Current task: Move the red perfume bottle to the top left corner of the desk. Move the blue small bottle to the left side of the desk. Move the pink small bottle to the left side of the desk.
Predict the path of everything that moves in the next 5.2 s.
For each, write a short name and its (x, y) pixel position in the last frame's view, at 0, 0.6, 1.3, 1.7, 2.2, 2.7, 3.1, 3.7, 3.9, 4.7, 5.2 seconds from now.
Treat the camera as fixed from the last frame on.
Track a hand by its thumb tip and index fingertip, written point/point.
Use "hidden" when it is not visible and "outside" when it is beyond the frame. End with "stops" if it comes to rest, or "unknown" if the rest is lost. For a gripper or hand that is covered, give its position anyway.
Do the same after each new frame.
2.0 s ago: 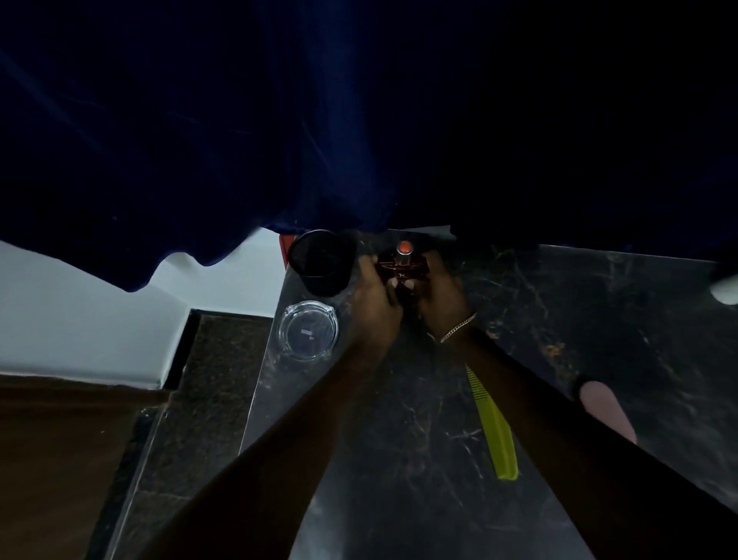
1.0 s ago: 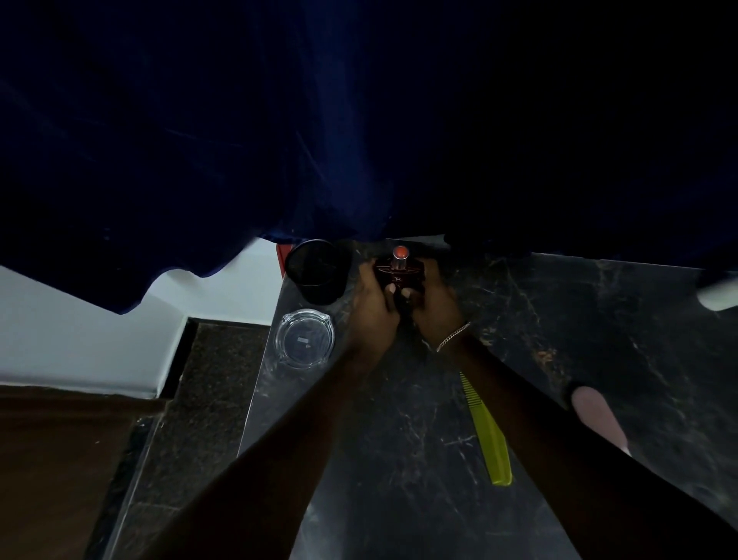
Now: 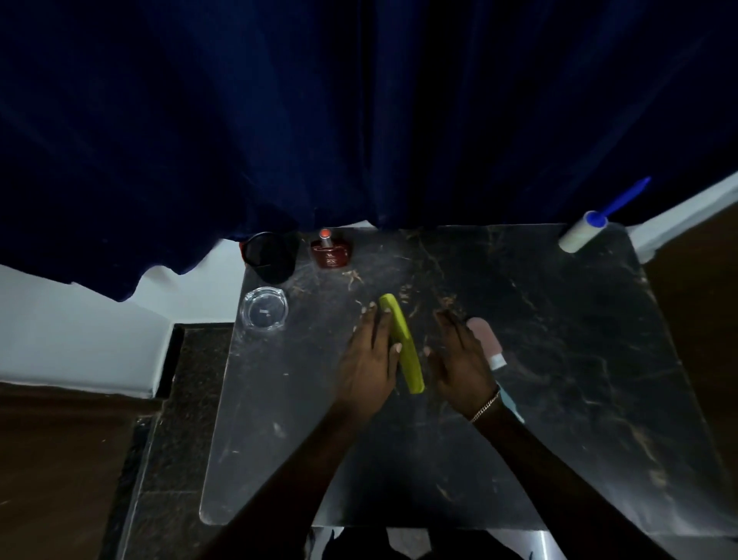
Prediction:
small blue bottle: (511, 405) (511, 405) (507, 403) (466, 381) (379, 328) (328, 295) stops
left hand: (395, 341)/(382, 310) (496, 406)/(476, 390) (499, 402)/(483, 402) (461, 387)/(449, 384) (378, 338)/(369, 329) (325, 306)/(318, 293) (319, 302)/(314, 289) (314, 303)/(307, 284) (314, 307)/(299, 284) (472, 354)/(456, 318) (483, 335)/(468, 331)
right hand: (429, 350)/(440, 314) (522, 405)/(519, 395) (518, 410)/(515, 418) (480, 392)/(474, 391) (385, 345)/(385, 333) (332, 303)/(338, 287) (335, 300)/(339, 282) (328, 307)/(337, 277) (339, 314)/(350, 278) (487, 356)/(502, 325) (502, 342)/(502, 330)

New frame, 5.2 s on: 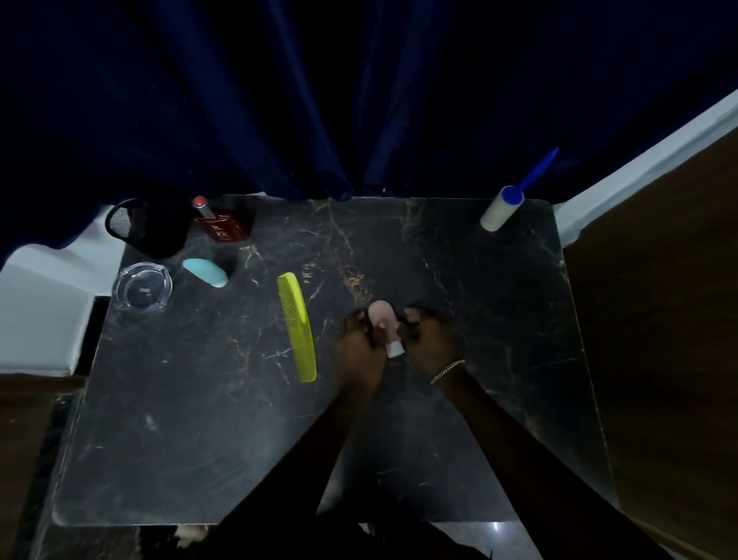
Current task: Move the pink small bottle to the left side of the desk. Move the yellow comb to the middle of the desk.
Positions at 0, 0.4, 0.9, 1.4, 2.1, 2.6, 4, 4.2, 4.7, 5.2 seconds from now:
small pink bottle: (385, 327) (385, 327) (324, 326) (220, 321) (193, 321) stops
yellow comb: (297, 327) (297, 327) (297, 327) (297, 327) (297, 327) (297, 327) (301, 320) (298, 324) (296, 308) (283, 276)
left hand: (379, 321)/(368, 315) (378, 325)/(374, 322) (317, 346)/(314, 328) (215, 336)/(205, 319) (187, 333)/(181, 315) (181, 349)/(168, 320) (297, 331)/(293, 334) (292, 339)/(301, 340) (282, 320)/(291, 309) (279, 284)/(274, 282)
right hand: (400, 329)/(406, 315) (399, 331)/(394, 328) (338, 334)/(340, 319) (236, 332)/(233, 333) (204, 331)/(201, 313) (211, 348)/(224, 323) (306, 355)/(311, 352) (310, 370)/(308, 351) (303, 325)/(303, 301) (287, 291)/(285, 274)

